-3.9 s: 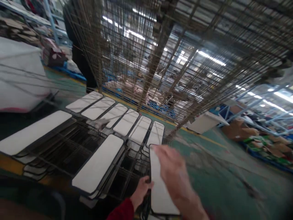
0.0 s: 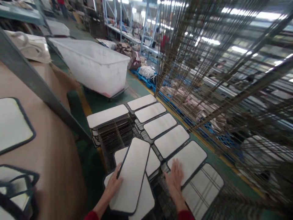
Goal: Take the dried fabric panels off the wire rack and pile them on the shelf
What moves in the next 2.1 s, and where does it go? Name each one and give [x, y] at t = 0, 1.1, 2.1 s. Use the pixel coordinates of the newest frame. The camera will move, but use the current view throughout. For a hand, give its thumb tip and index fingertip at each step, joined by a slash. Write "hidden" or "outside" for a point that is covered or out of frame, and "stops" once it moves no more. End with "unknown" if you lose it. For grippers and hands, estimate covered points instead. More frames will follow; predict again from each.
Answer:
white dark-edged fabric panel: [130, 176] [146, 158] hidden
white dark-edged fabric panel: [188, 161] [135, 183] [124, 157]
white dark-edged fabric panel: [172, 141] [172, 141] [139, 175]
left hand: [122, 178]/[123, 165] [118, 175]/[120, 169] [113, 173]/[113, 167]
right hand: [167, 172]/[173, 162] [155, 198]/[147, 188] [119, 188]/[121, 170]

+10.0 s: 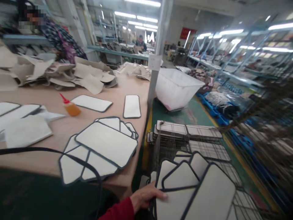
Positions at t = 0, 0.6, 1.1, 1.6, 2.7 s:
white dark-edged fabric panel: [212, 196] [111, 140] [120, 150] stops
white dark-edged fabric panel: [176, 203] [36, 150] [51, 151] hidden hidden
hinged wire rack tray: [185, 150] [185, 150] [185, 150] [183, 196] [179, 192]

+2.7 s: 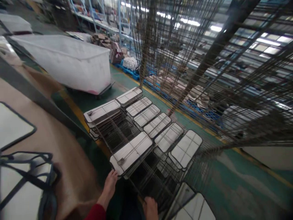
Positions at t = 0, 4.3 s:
left hand: [117, 175]/[115, 168] [121, 144]/[116, 143]

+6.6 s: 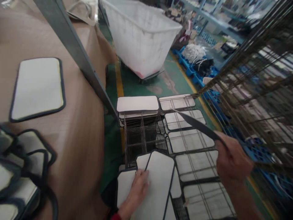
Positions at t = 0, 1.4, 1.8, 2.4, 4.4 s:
white dark-edged fabric panel: [197, 125] hidden hidden outside hidden
white dark-edged fabric panel: [138, 103] [139, 103] [139, 99] [155, 204] hidden
right hand: [217, 143]/[215, 133] [122, 113]/[121, 103] [131, 103]/[128, 100] outside unknown

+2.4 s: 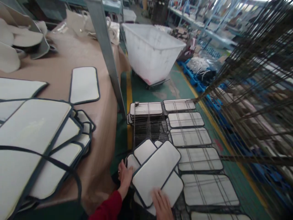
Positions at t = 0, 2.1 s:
right hand: [163, 203]/[155, 190] outside/[7, 172]

